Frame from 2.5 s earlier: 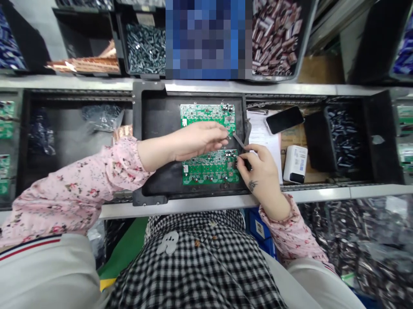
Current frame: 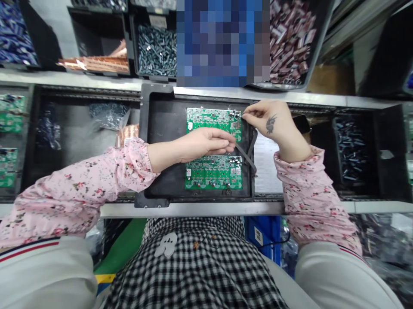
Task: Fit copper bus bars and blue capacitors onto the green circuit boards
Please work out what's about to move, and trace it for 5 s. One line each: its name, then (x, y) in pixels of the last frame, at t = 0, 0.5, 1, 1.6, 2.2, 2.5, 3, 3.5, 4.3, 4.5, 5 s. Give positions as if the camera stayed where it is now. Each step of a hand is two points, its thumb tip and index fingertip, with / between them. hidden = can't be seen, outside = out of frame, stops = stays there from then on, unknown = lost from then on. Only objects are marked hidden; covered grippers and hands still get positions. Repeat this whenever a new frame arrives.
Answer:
bunch of copper bus bars: hidden hidden hidden hidden (106, 48) (85, 12) (247, 123) (225, 109) (183, 85) (183, 84) (211, 98)
copper bus bar: hidden hidden hidden hidden hidden hidden hidden (231, 122) (210, 121) stops
small dark capacitor: hidden hidden (227, 137) (245, 164) (241, 162) (241, 163) hidden hidden hidden hidden hidden
left hand: (228, 143)/(235, 143) (225, 141)/(231, 141) (226, 133)/(229, 141) (122, 61)/(121, 58) (99, 25)/(84, 38) (87, 31)/(95, 47) (227, 129)/(220, 141) (214, 119)/(212, 132) (180, 88)/(175, 106) (180, 90)/(176, 106) (208, 108)/(202, 127)
right hand: (244, 116)/(241, 119) (243, 117)/(241, 119) (243, 120)/(239, 119) (249, 163)/(245, 163) (245, 164)/(240, 163) (244, 164)/(240, 163) (240, 148)/(243, 135) (230, 123)/(223, 123) (219, 124)/(212, 125) (220, 124)/(212, 126) (205, 123)/(195, 122)

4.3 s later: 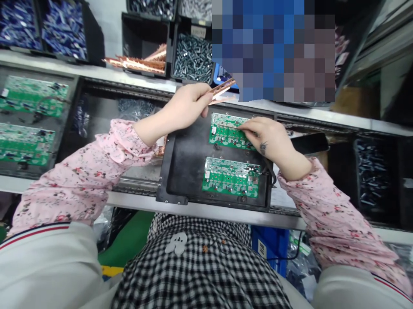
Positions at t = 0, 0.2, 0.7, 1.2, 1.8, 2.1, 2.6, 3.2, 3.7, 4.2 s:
bunch of copper bus bars: (218, 91) (218, 90) (244, 106) (220, 106) (253, 153) (235, 139) (256, 139) hidden hidden hidden
copper bus bar: hidden hidden hidden hidden hidden hidden (257, 150) (230, 177) (227, 182) (227, 182)
left hand: (214, 93)/(206, 109) (214, 96)/(206, 109) (239, 114)/(229, 132) (212, 109)/(211, 119) (237, 156)/(233, 165) (221, 143)/(223, 148) (234, 149)/(239, 153) (186, 47)/(190, 22) (253, 74)/(258, 39) (253, 64)/(255, 57)
right hand: (242, 131)/(234, 131) (243, 131)/(234, 132) (237, 128)/(224, 126) (241, 140)/(232, 139) (239, 173)/(230, 166) (237, 178)/(231, 175) (242, 160)/(239, 150) (246, 183)/(239, 178) (235, 187)/(226, 187) (261, 148)/(258, 148)

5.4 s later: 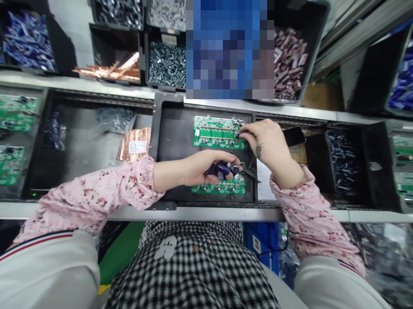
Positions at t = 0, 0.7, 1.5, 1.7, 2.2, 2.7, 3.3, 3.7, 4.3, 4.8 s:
handful of blue capacitors: (221, 169) (220, 160) (221, 168) (221, 169) (222, 169) (229, 163) (226, 164) (226, 165) (224, 164) (217, 170)
blue capacitor: hidden hidden hidden hidden hidden (237, 158) (249, 136) (248, 137) (245, 137) (247, 134)
blue capacitor: hidden hidden hidden hidden hidden hidden hidden hidden (230, 156) (251, 143)
left hand: (235, 159)/(239, 162) (227, 152)/(231, 152) (231, 158)/(237, 161) (236, 154)/(237, 164) (235, 158)/(233, 164) (239, 160)/(238, 162) (235, 167)/(238, 162) (236, 152)/(239, 166) (232, 150)/(236, 163) (227, 169)/(236, 164)
right hand: (238, 134)/(237, 134) (236, 161)/(233, 145) (242, 143)/(242, 140) (242, 143)/(243, 141) (242, 144)/(243, 142) (239, 145)/(240, 144) (249, 140)/(245, 136) (248, 140)/(246, 137) (246, 141)/(244, 138) (247, 151)/(247, 146)

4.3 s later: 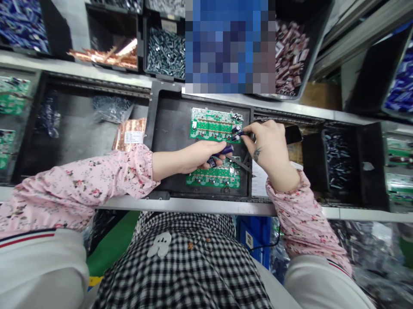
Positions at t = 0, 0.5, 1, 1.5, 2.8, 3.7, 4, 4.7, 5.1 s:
handful of blue capacitors: (219, 156) (212, 162) (209, 196) (216, 208) (215, 210) (244, 171) (246, 176) hidden hidden
blue capacitor: (226, 150) (248, 138) stops
blue capacitor: hidden hidden (216, 179) (237, 183) (239, 174) stops
blue capacitor: hidden hidden hidden hidden hidden hidden hidden (256, 200) (256, 179)
left hand: (228, 142)/(231, 156) (221, 161)/(231, 157) (209, 181)/(217, 185) (226, 201)/(232, 198) (226, 216)/(224, 207) (248, 181)/(251, 177) (246, 183)/(247, 179) (256, 194)/(249, 201) (228, 73)/(221, 62)
right hand: (243, 135)/(241, 132) (243, 144)/(243, 140) (242, 141)/(242, 141) (234, 190)/(230, 185) (236, 192)/(238, 186) (250, 189)/(247, 186) (250, 190)/(247, 187) (254, 200)/(256, 189) (256, 181)/(254, 175)

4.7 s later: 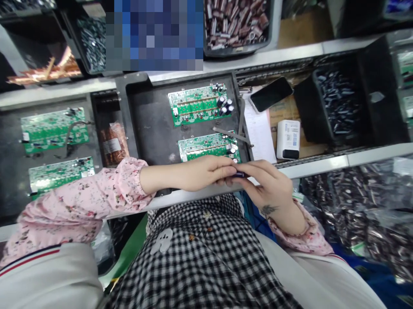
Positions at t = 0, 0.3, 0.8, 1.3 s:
blue capacitor: (239, 174) (242, 152) (240, 152) (238, 152)
left hand: (237, 168)/(234, 177) (178, 43)/(167, 33) (169, 49)/(171, 38) (170, 56)/(169, 39)
right hand: (237, 175)/(234, 163) (243, 154)/(240, 148) (241, 153)/(236, 149) (241, 156)/(234, 151)

